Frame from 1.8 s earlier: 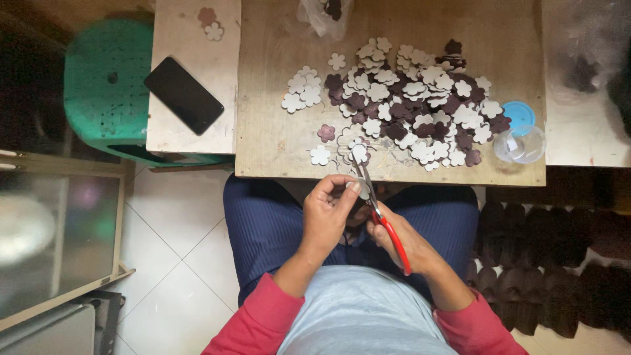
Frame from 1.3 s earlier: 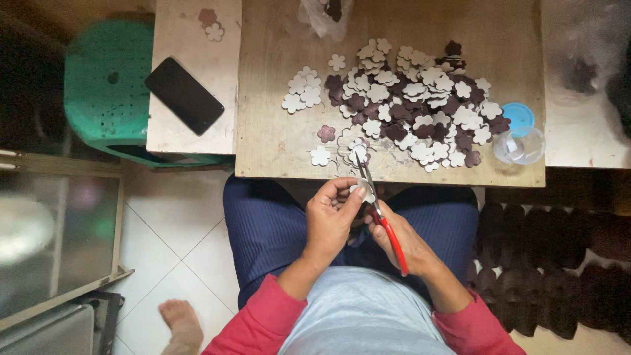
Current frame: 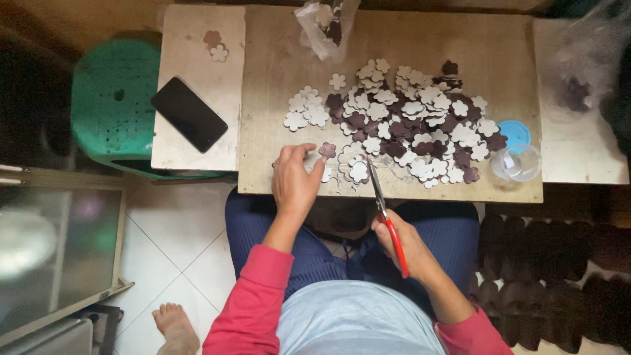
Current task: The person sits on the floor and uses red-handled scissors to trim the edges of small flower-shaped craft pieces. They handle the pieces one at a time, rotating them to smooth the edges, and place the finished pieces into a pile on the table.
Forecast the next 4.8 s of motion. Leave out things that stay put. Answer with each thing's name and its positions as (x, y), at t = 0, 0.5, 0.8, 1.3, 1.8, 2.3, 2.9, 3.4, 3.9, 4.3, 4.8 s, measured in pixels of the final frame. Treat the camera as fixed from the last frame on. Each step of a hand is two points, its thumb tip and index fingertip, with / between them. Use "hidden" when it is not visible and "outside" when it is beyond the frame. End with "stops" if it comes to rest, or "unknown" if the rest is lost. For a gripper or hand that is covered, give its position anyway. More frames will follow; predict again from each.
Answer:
red-handled scissors: (384, 214) (387, 213) (380, 221) (378, 228) stops
white flower-shaped piece: (324, 173) (321, 173) (347, 183) (352, 196) (353, 197) (353, 198) (343, 201) (347, 196) (351, 202) stops
left hand: (325, 158)/(313, 143) (328, 171)/(318, 165) (347, 183)/(343, 172) (356, 197)/(349, 182) (356, 200)/(351, 183) (357, 200)/(351, 185) (347, 202)/(334, 172) (350, 199)/(345, 183) (355, 201)/(353, 186) (354, 200)/(345, 178) (356, 201)/(348, 180)
right hand: (377, 225)/(374, 228) (378, 221)/(374, 224) (374, 236)/(364, 231) (373, 244)/(367, 233) (370, 246)/(372, 237) (370, 247)/(377, 241) (372, 250)/(385, 249) (372, 242)/(366, 237) (372, 248)/(369, 238) (369, 249)/(370, 238) (369, 248)/(375, 241)

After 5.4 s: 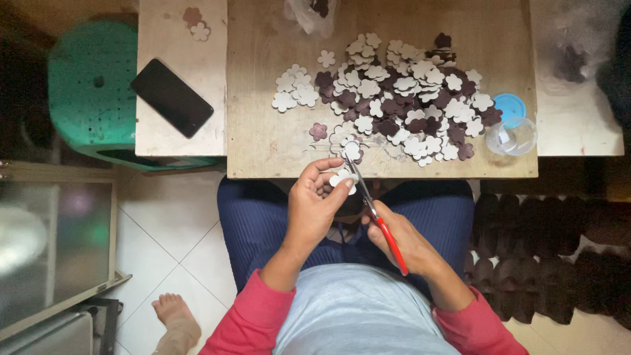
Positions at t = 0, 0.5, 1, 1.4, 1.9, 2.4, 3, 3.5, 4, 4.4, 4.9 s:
left hand: (350, 182)/(341, 162) (350, 181)/(341, 161) (350, 181)/(342, 163) (350, 181)/(342, 163) (347, 182)/(339, 160) (343, 180)/(333, 158) (335, 175)/(323, 154) (333, 173)/(326, 156) (349, 181)/(345, 164) (350, 182)/(350, 168) (351, 183)/(351, 169)
right hand: (365, 229)/(368, 219) (364, 229)/(371, 224) (365, 228)/(370, 221) (365, 229)/(373, 225) (367, 228)/(376, 228) (367, 229)/(378, 231) (367, 233)/(380, 236) (370, 234)/(374, 236) (371, 227)/(365, 223) (370, 228)/(368, 225) (369, 229)/(377, 228)

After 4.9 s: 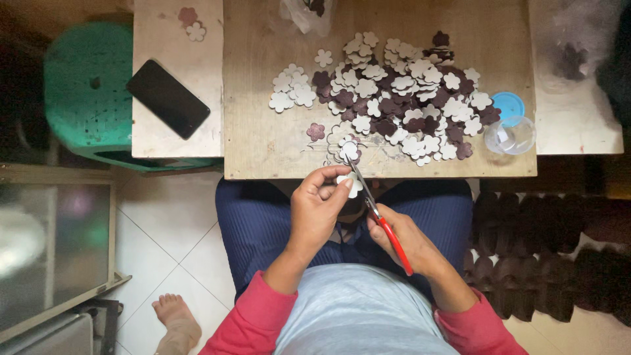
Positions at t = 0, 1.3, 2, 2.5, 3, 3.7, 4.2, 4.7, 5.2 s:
left hand: (349, 183)/(349, 169) (349, 182)/(347, 165) (360, 182)/(354, 168) (359, 182)/(352, 170) (357, 181)/(351, 170) (349, 179)/(346, 164) (354, 182)/(343, 158) (354, 183)/(343, 159) (348, 181)/(336, 155)
right hand: (367, 229)/(376, 228) (371, 227)/(376, 233) (374, 228)/(368, 217) (371, 226)/(370, 220) (369, 227)/(372, 220) (368, 230)/(379, 230) (369, 231)/(368, 222) (368, 232)/(378, 228) (369, 232)/(380, 231)

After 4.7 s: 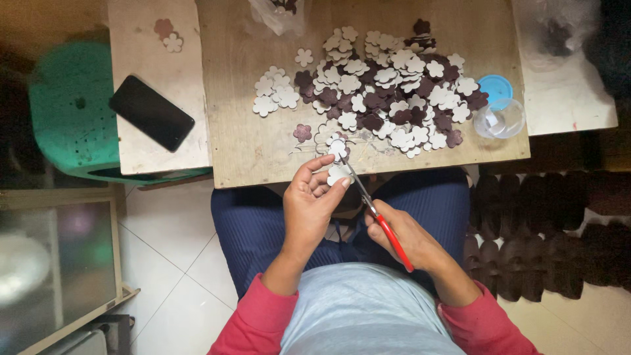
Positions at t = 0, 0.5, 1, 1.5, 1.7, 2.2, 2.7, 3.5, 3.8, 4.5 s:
white flower-shaped piece: (340, 176) (338, 174) (333, 169) (339, 171) (339, 170) (338, 171) (339, 171) (340, 172) (345, 173) (353, 183)
left hand: (346, 181)/(333, 157) (340, 180)/(326, 154) (338, 176)/(327, 151) (342, 177)/(333, 159) (342, 178)/(333, 160) (340, 177)/(330, 157) (336, 177)/(323, 155) (337, 176)/(330, 159) (344, 180)/(337, 166) (351, 180)/(350, 178)
right hand: (365, 228)/(375, 224) (366, 228)/(378, 226) (365, 227)/(367, 220) (362, 222)/(362, 214) (362, 222)/(363, 213) (364, 223)/(370, 220) (365, 224)/(374, 224) (365, 227)/(361, 219) stops

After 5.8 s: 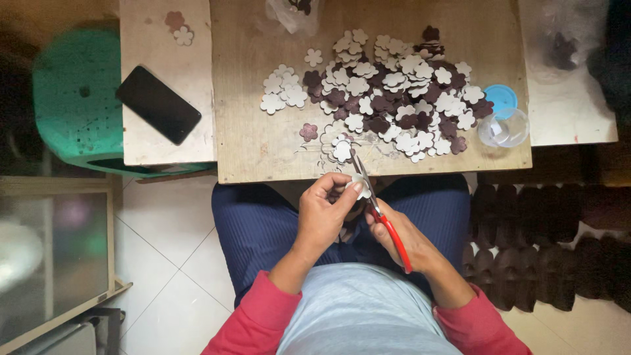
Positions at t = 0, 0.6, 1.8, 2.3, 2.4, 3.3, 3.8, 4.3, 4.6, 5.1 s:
white flower-shaped piece: (359, 187) (354, 187) (344, 185) (349, 190) (348, 190) (338, 184) (344, 184) (341, 180) (340, 177) (336, 176)
left hand: (358, 186)/(355, 184) (354, 186)/(351, 180) (347, 181)/(346, 181) (353, 186)/(351, 184) (352, 185)/(351, 183) (340, 179)/(338, 172) (350, 185)/(343, 174) (346, 184)/(338, 168) (341, 181)/(333, 165) (335, 179)/(325, 163)
right hand: (376, 226)/(369, 221) (371, 227)/(373, 222) (365, 228)/(376, 227) (367, 229)/(372, 221) (367, 229)/(373, 222) (366, 229)/(376, 228) (365, 226)/(368, 216) (366, 228)/(374, 225) (366, 228)/(375, 227) (366, 231)/(377, 232)

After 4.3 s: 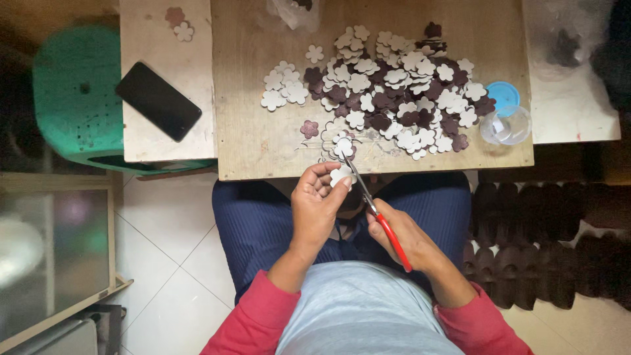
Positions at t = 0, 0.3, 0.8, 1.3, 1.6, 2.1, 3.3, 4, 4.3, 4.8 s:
white flower-shaped piece: (342, 177) (340, 174) (336, 174) (335, 173) (336, 173) (339, 174) (356, 183) (353, 182) stops
left hand: (347, 181)/(339, 166) (342, 178)/(334, 163) (336, 176)/(326, 160) (332, 174)/(322, 159) (333, 173)/(325, 161) (336, 175)/(329, 163) (359, 186)/(354, 182) (356, 186)/(351, 176) stops
right hand: (367, 225)/(375, 222) (367, 226)/(376, 225) (367, 229)/(378, 230) (366, 232)/(381, 234) (364, 232)/(372, 229) (363, 230)/(366, 225) (368, 224)/(365, 213) (365, 222)/(373, 220) stops

